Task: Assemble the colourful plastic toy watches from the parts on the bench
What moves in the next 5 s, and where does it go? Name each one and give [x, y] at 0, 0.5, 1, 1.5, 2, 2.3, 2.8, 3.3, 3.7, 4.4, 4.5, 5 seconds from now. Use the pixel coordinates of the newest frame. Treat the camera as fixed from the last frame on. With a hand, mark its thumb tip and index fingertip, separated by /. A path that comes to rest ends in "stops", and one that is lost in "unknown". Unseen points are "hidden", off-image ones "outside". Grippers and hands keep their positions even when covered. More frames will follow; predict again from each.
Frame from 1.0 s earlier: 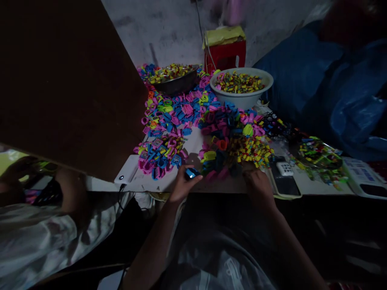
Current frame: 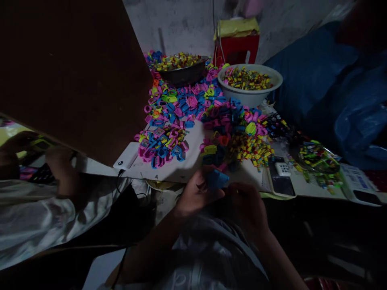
blue plastic watch shell: [216, 180] [211, 181] [212, 187] [212, 188] [163, 138] hidden hidden hidden hidden hidden hidden hidden
blue plastic watch shell: hidden hidden hidden hidden hidden hidden [203, 157] [210, 167] [224, 187] [216, 190] [215, 191] [208, 185]
small yellow watch insert: hidden hidden hidden hidden hidden hidden hidden hidden hidden [223, 185] [223, 185] [213, 180]
left hand: [226, 196]/[215, 174] [224, 197]/[209, 170] [231, 206]/[214, 182] [225, 196]/[219, 178] [173, 140]/[168, 131] [167, 135]/[163, 125] [208, 162]/[207, 154] [217, 171]/[214, 164] [226, 178]/[231, 178] [229, 193]/[225, 184] [227, 193]/[223, 182] [222, 186]/[219, 182]
right hand: [233, 197]/[230, 190] [234, 194]/[234, 188] [231, 197]/[232, 191] [223, 198]/[222, 202] [247, 168]/[251, 159] [246, 170]/[246, 163] [246, 171]/[247, 168] [242, 173]/[246, 173] [239, 182]/[241, 183] [225, 198]/[226, 192] [227, 199]/[226, 192] [232, 198]/[228, 190]

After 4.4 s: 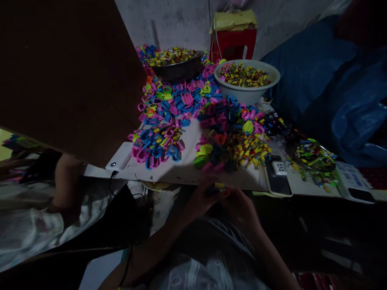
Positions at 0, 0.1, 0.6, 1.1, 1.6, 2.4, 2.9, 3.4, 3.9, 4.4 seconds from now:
blue plastic watch shell: [212, 192] [212, 192] [205, 187] [207, 176] hidden hidden [213, 199] [221, 167] [223, 184] [219, 188]
blue plastic watch shell: hidden hidden hidden [230, 166] [230, 166] [241, 172] stops
small yellow watch insert: [220, 186] [220, 187] [210, 181] hidden hidden hidden hidden hidden hidden hidden
left hand: [226, 195]/[222, 185] [224, 195]/[220, 183] [218, 188]/[216, 183] [216, 177]/[216, 171] [209, 208]/[214, 205] unknown
right hand: [222, 200]/[223, 193] [223, 201]/[222, 194] [229, 200]/[225, 192] [231, 185]/[229, 181] [239, 190]/[237, 188] [241, 178]/[243, 179] [243, 176]/[242, 174] [241, 179]/[240, 174] [239, 193]/[239, 185] [234, 193]/[234, 194]

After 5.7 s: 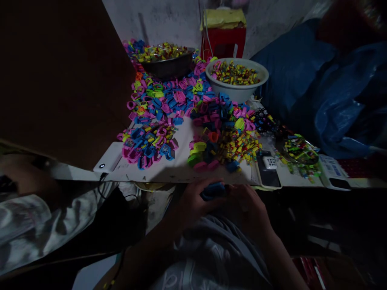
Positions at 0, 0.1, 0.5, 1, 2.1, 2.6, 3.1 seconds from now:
blue plastic watch shell: [213, 191] [212, 190] [211, 192] [144, 136] hidden hidden hidden
left hand: [224, 200]/[220, 181] [224, 198]/[220, 178] [224, 197]/[221, 179] [153, 135]/[145, 126] [220, 183]/[222, 168] [233, 197]/[235, 196] [229, 205]/[234, 196]
right hand: [232, 197]/[229, 195] [229, 199]/[225, 195] [224, 201]/[225, 209] [234, 175]/[232, 171] [237, 181]/[237, 180] [230, 194]/[225, 184] [228, 194]/[225, 182]

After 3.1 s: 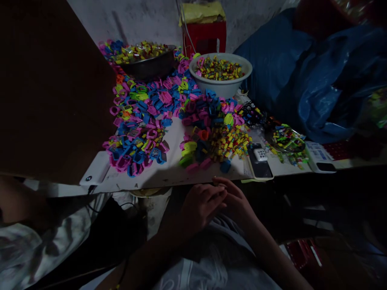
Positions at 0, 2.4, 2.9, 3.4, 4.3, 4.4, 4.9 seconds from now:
pink plastic watch shell: [193, 168] hidden hidden [200, 173] [199, 184] [200, 186] [201, 189]
small yellow watch insert: hidden hidden hidden [219, 178] [212, 191] [216, 193] [216, 192]

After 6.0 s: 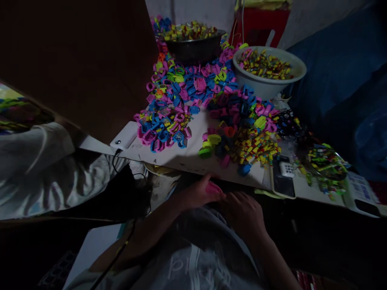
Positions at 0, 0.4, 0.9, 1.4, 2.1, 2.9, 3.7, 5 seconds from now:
pink plastic watch shell: [214, 189] [155, 113] hidden hidden hidden hidden hidden hidden
green plastic watch shell: [206, 151] [206, 151] [206, 151] [200, 156] [218, 178] [217, 182] hidden hidden
pink plastic watch shell: [226, 161] [226, 161] [226, 161] [226, 161] [226, 161] [226, 161] [226, 161] [218, 181]
left hand: [226, 195]/[220, 178] [164, 116]/[158, 104] [206, 149]/[208, 145] [203, 161]/[201, 159] [226, 191]/[225, 171] [227, 192]/[225, 183] [167, 110]/[157, 95] [228, 193]/[224, 175]
right hand: [222, 201]/[223, 198] [241, 199]/[233, 200] [250, 168]/[244, 162] [238, 165]/[236, 161] [235, 187]/[233, 182] [227, 195]/[228, 199] [235, 160]/[234, 157] [236, 190]/[231, 185]

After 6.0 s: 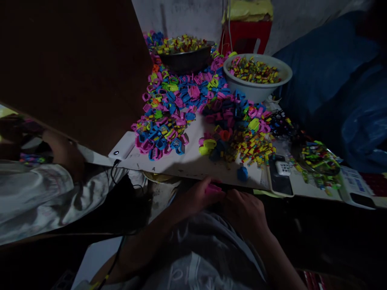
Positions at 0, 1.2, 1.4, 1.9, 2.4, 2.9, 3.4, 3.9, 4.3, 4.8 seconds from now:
yellow plastic watch shell: [210, 143] [210, 144] [209, 142] [219, 165] [218, 174] [215, 176] [200, 167] hidden hidden hidden
left hand: [224, 194]/[220, 183] [211, 140]/[210, 138] [211, 145]/[210, 144] [226, 173]/[221, 156] [228, 181]/[225, 161] [225, 183]/[221, 162] [205, 170]/[203, 157] [184, 140]/[182, 132] [207, 160]/[205, 159] [225, 180]/[216, 162]
right hand: [224, 197]/[227, 203] [230, 170]/[230, 167] [233, 171]/[230, 168] [235, 174]/[233, 169] [233, 180]/[233, 176] [231, 183]/[226, 180] [214, 180]/[216, 173] [220, 164]/[221, 165] [224, 176]/[221, 172] [229, 186]/[230, 181]

